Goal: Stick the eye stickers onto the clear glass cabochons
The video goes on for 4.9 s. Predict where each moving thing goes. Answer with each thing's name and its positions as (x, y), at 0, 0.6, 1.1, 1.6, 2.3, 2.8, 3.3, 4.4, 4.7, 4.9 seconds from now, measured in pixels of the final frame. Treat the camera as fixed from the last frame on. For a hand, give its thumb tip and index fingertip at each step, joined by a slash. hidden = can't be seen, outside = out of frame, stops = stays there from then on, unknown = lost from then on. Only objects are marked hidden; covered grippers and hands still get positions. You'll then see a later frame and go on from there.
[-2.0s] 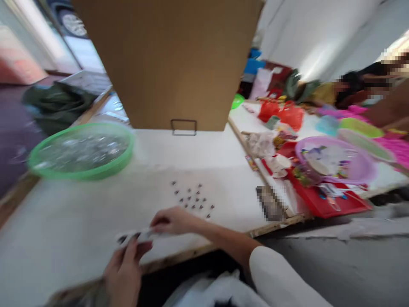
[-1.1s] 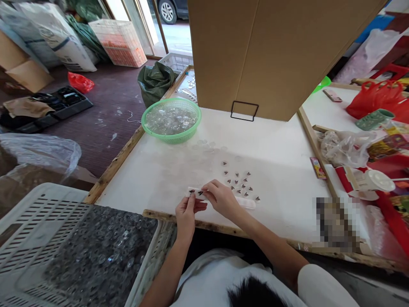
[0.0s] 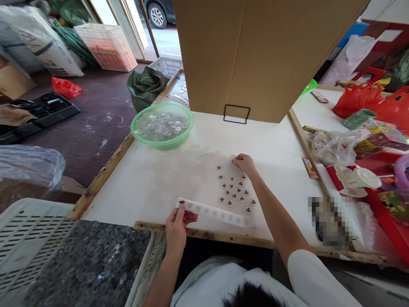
white sticker backing strip: (212, 212) (213, 214) (215, 214) (215, 216) (191, 203) (208, 214) (211, 214) (212, 216) (211, 215) (206, 210)
small dark eye sticker: (181, 201) (182, 203) (183, 202) (181, 203) (183, 199) (190, 182) (217, 152) (233, 164) hidden hidden
left hand: (185, 205)/(188, 209) (186, 206)/(189, 210) (186, 205)/(189, 210) (185, 206)/(188, 211) (194, 205)/(193, 201) (192, 205)/(191, 204) (192, 204)/(192, 206) (193, 206)/(193, 206) (194, 206)/(191, 204) (186, 206)/(183, 205)
right hand: (235, 161)/(235, 162) (236, 165)/(237, 163) (237, 165)/(240, 164) (230, 168)/(229, 169) (190, 199)/(189, 199) (194, 179)/(196, 180) (218, 152)/(220, 153) (238, 163)/(235, 163) (219, 179)/(216, 167) (224, 195)/(219, 190)

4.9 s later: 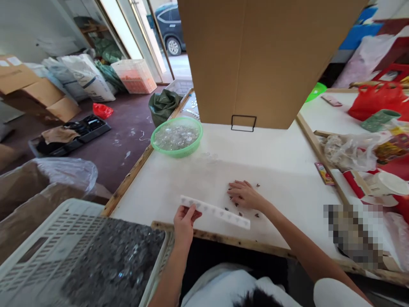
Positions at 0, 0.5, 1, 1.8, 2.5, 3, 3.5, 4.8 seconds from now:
white sticker backing strip: (215, 211) (202, 195) (209, 188) (195, 190) (358, 196) (352, 195) stops
white strip of eye stickers: hidden hidden hidden (212, 205) (209, 193) (207, 196) (209, 199) (157, 224)
left hand: (197, 206)/(194, 206) (195, 216)/(196, 210) (200, 209)/(200, 199) (208, 201)/(206, 205) (219, 202)/(214, 203) (216, 205)/(212, 206) (215, 206)/(212, 210) (178, 213)/(179, 213)
right hand: (233, 199)/(228, 194) (224, 191)/(219, 200) (209, 211)/(209, 206) (222, 198)/(222, 202) (386, 220)/(385, 220) (381, 228)/(387, 228) (366, 213)/(387, 212) (212, 185)/(213, 186)

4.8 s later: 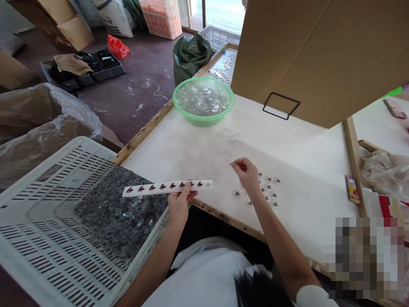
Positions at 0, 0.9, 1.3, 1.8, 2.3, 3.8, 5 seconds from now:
white strip of eye stickers: (167, 188) (172, 188) (176, 188) (171, 187) (171, 189) (175, 189) (175, 188)
left hand: (191, 184)/(190, 183) (193, 186)/(194, 183) (201, 187)/(202, 184) (194, 184)/(196, 182) (194, 187)/(195, 185) (191, 188)/(198, 187) (189, 187)/(193, 181)
right hand: (232, 165)/(232, 166) (238, 173)/(237, 169) (218, 184)/(216, 181) (221, 168)/(224, 170) (221, 170)/(220, 171) (216, 176)/(217, 178) (234, 187)/(234, 190)

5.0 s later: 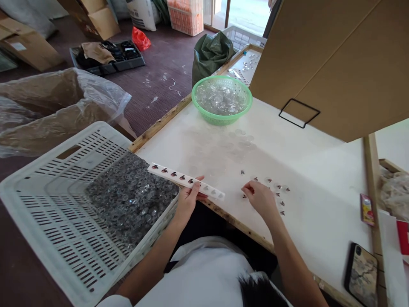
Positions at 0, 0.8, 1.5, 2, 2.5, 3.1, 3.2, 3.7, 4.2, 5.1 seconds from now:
white strip of eye stickers: (187, 181) (200, 184) (188, 187) (189, 187) (205, 188) (207, 189) (208, 189) (206, 191) (205, 191) (210, 193)
left hand: (201, 182)/(204, 177) (206, 184)/(207, 181) (190, 185)/(192, 183) (193, 185)/(195, 183) (204, 186)/(207, 181) (203, 184)/(204, 185) (203, 184)/(204, 185) (201, 184)/(202, 186) stops
right hand: (244, 188)/(244, 191) (218, 191)/(215, 193) (217, 179)/(218, 181) (226, 183)/(226, 181) (212, 189)/(210, 190) (213, 187)/(210, 188) (212, 189)/(210, 189) (226, 167)/(228, 169) (227, 171)/(227, 170) (218, 174)/(219, 176)

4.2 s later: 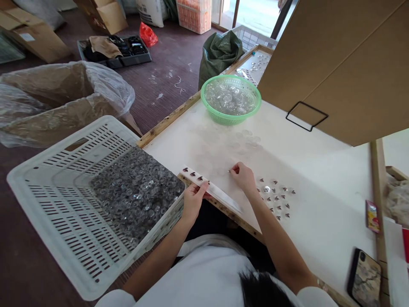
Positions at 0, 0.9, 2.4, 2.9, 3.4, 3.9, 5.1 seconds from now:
white strip of eye stickers: (212, 189) (216, 192) (221, 192) (222, 190) (220, 196) (207, 200) (211, 195)
left hand: (208, 182)/(209, 185) (205, 183)/(207, 185) (213, 185)/(213, 178) (217, 185)/(217, 181) (203, 187)/(204, 187) (187, 191)/(189, 191) (203, 188)/(207, 191)
right hand: (233, 171)/(233, 170) (225, 173)/(226, 176) (224, 186)/(227, 187) (221, 187)/(221, 181) (223, 183)/(223, 185) (211, 178)/(211, 180) (212, 192)/(208, 193)

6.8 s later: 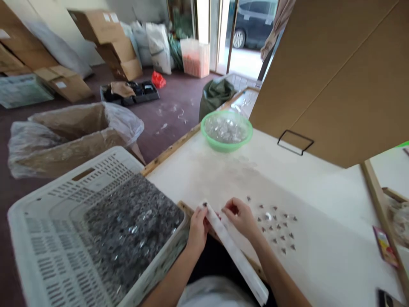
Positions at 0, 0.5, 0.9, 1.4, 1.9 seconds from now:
white strip of eye stickers: (233, 251) (211, 236) (212, 247) (213, 256) (213, 252)
left hand: (209, 207)/(209, 211) (209, 205)/(212, 204) (216, 205)/(216, 208) (219, 207)/(217, 216) (214, 206)/(216, 213)

